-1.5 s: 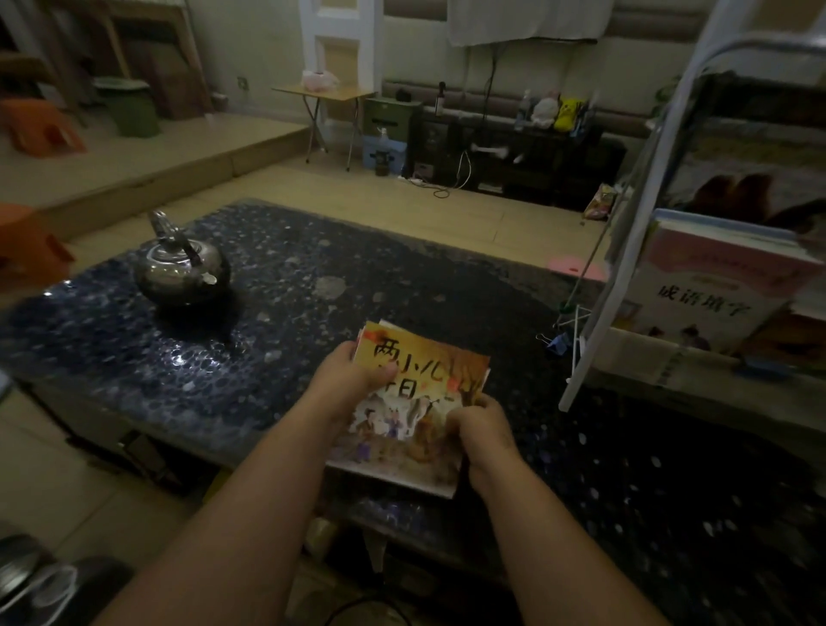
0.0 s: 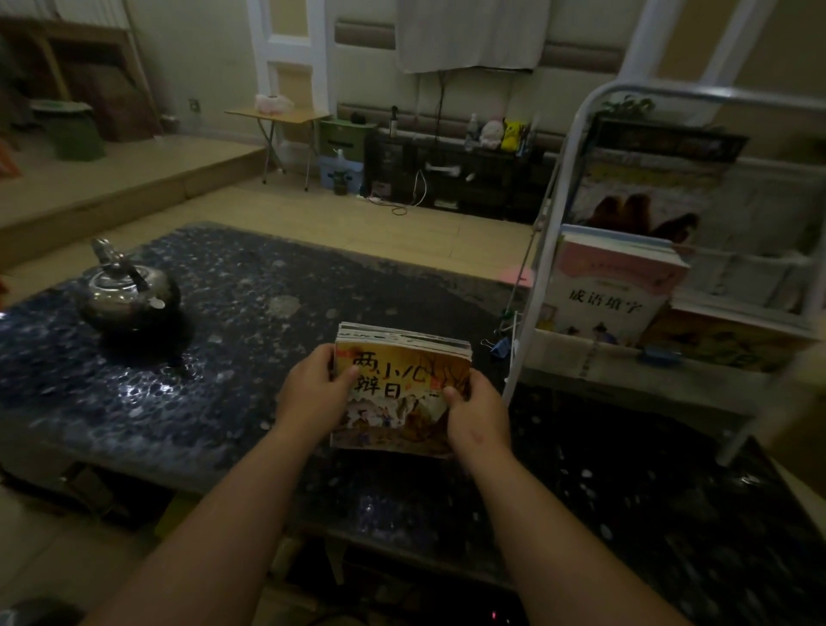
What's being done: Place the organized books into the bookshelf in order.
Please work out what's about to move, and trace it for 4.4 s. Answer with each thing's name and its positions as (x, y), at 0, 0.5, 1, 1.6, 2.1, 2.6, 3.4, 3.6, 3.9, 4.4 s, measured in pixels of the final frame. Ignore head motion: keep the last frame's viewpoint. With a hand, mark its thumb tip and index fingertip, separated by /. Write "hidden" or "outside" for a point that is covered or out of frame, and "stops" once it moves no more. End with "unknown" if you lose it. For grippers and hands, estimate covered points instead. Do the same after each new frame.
stack of yellow-covered picture books: (400, 391) (545, 336) (753, 250) (804, 167) (758, 202) (728, 231) (724, 234) (721, 235) (724, 235) (735, 229)
left hand: (355, 362)/(352, 354) (492, 299)/(487, 293) (708, 182)/(697, 179) (762, 128)/(744, 125) (725, 167)/(709, 165) (698, 221)/(689, 173) (704, 215)/(714, 175) (702, 218)/(710, 178) (704, 216)/(710, 176) (722, 226)/(718, 167)
right hand: (452, 381)/(448, 367) (613, 322)/(602, 310) outside outside (825, 198)/(816, 190) (779, 221)/(789, 182) (767, 222)/(772, 183) (763, 225)/(768, 186) (774, 225)/(772, 185) (775, 230)/(781, 176)

